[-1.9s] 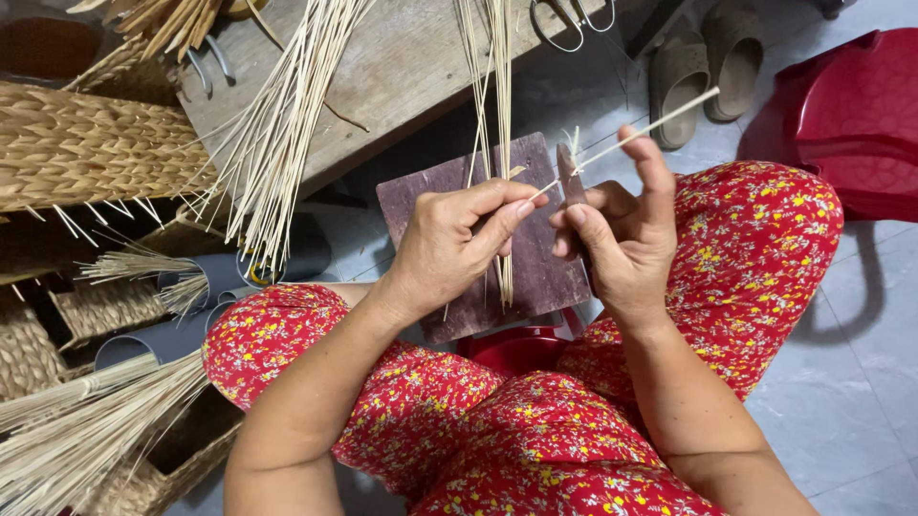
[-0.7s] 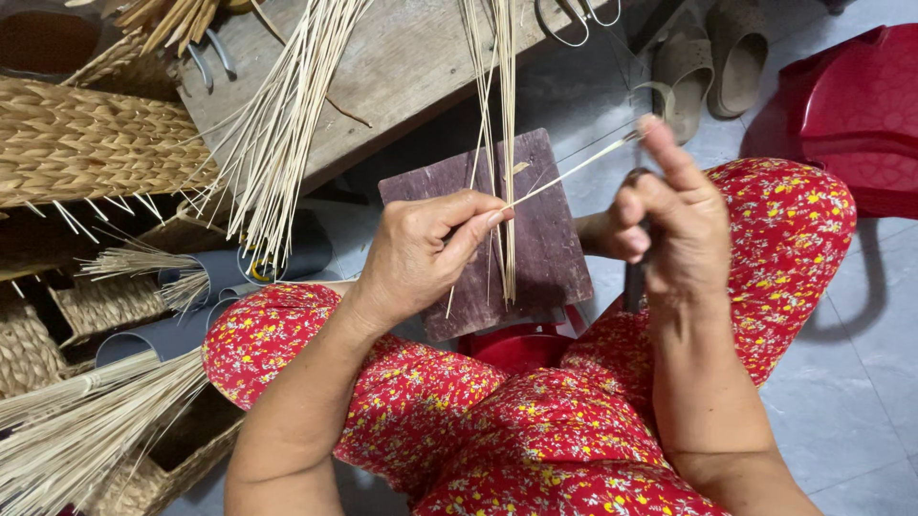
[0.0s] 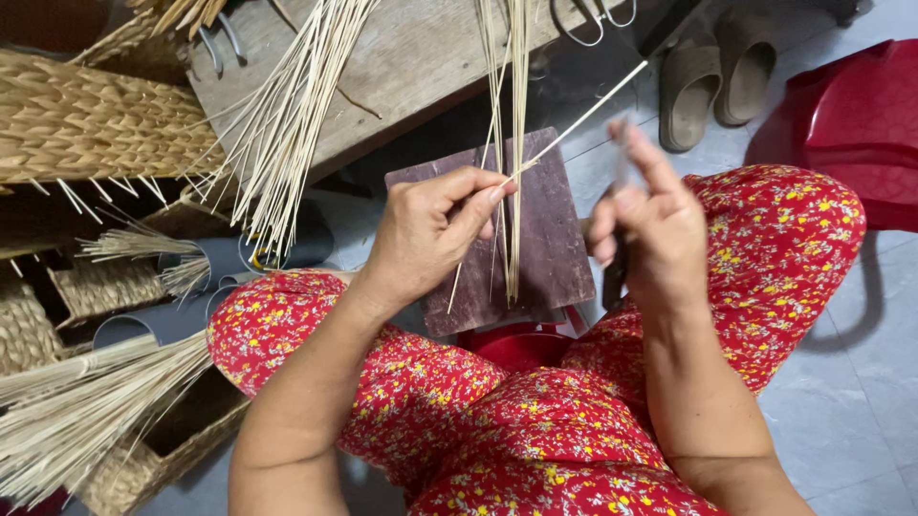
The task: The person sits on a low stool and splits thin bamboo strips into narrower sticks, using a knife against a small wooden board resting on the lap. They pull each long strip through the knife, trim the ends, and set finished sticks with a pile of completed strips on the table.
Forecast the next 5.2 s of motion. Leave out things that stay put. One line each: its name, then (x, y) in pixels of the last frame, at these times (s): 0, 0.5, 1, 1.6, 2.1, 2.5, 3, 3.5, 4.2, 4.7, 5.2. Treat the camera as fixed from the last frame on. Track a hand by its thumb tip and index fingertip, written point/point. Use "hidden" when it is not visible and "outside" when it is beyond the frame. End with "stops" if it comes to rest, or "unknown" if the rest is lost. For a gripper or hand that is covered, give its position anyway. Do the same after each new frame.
black-handled knife: (617, 222) (573, 223) (608, 212) (639, 205) (639, 210) (545, 235) (786, 176) (632, 209) (638, 210) (570, 223) (571, 233)
thin bamboo strip: (516, 173) (531, 198) (529, 206) (523, 210) (490, 174) (519, 188) (497, 180) (530, 187) (535, 170) (545, 174) (562, 182)
left hand: (498, 190)/(510, 183) (510, 212)/(519, 199) (501, 220)/(513, 218) (494, 225)/(505, 220) (471, 192)/(477, 183) (502, 212)/(502, 194) (486, 191)/(488, 179) (487, 203)/(501, 193) (491, 198)/(500, 190) (495, 206)/(499, 192) (509, 213)/(526, 201)
right hand: (617, 190)/(620, 128) (570, 217)/(559, 178) (609, 196)/(601, 162) (644, 181)/(636, 146) (636, 175)/(646, 119) (548, 230)/(545, 158) (787, 134)/(858, 76) (629, 176)/(622, 133) (632, 187)/(654, 120) (570, 218)/(567, 165) (578, 216)/(568, 162)

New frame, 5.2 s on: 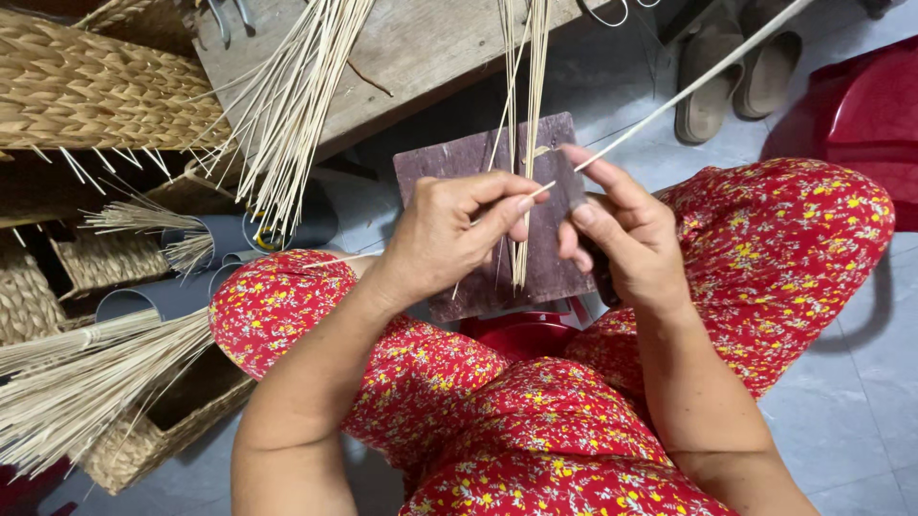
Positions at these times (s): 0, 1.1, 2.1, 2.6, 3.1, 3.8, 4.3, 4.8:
black-handled knife: (582, 222) (681, 186) (801, 171) (602, 213) (639, 205) (611, 221) (673, 199) (780, 178)
thin bamboo strip: (577, 169) (588, 176) (579, 147) (618, 162) (624, 173) (627, 169) (620, 174) (561, 107)
left hand: (521, 199)/(539, 187) (501, 216)/(513, 210) (490, 204)/(502, 196) (523, 215)/(533, 208) (513, 224)/(522, 227) (502, 230)/(511, 235) (488, 224)/(497, 228) (456, 181)/(470, 183)
right hand: (591, 205)/(583, 149) (692, 153)/(687, 126) (799, 136)/(867, 68) (604, 199)/(591, 158) (641, 187)/(625, 158) (611, 205)/(596, 174) (672, 180)/(661, 141) (811, 133)/(803, 108)

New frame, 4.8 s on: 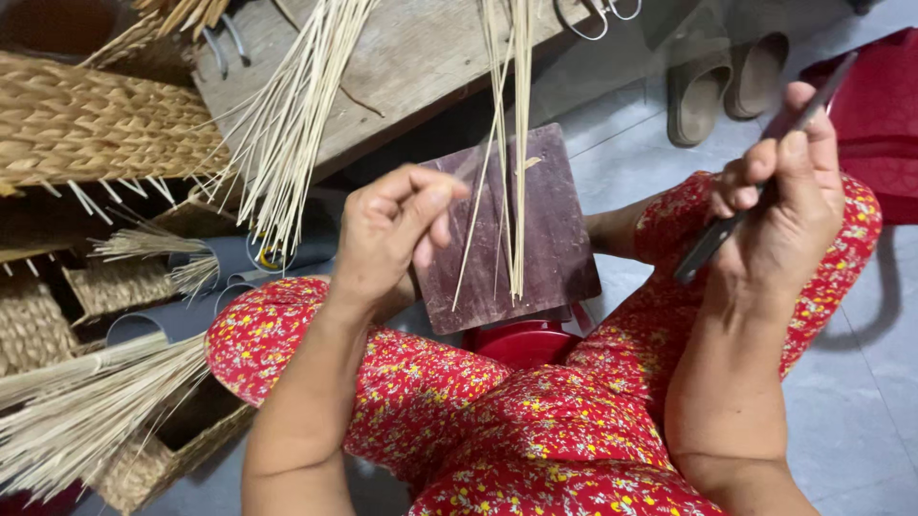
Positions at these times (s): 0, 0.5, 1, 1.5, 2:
black-handled knife: (767, 179) (695, 192) (699, 187) (661, 190) (654, 187)
thin bamboo strip: (538, 125) (480, 137) (500, 113) stops
left hand: (448, 196)/(462, 197) (487, 158)/(490, 148) (402, 97)/(397, 84) (332, 92)/(328, 94) (311, 79)/(314, 66)
right hand: (794, 134)/(785, 110) (718, 149)/(706, 127) (713, 151)/(706, 137) (669, 151)/(662, 138) (663, 151)/(651, 131)

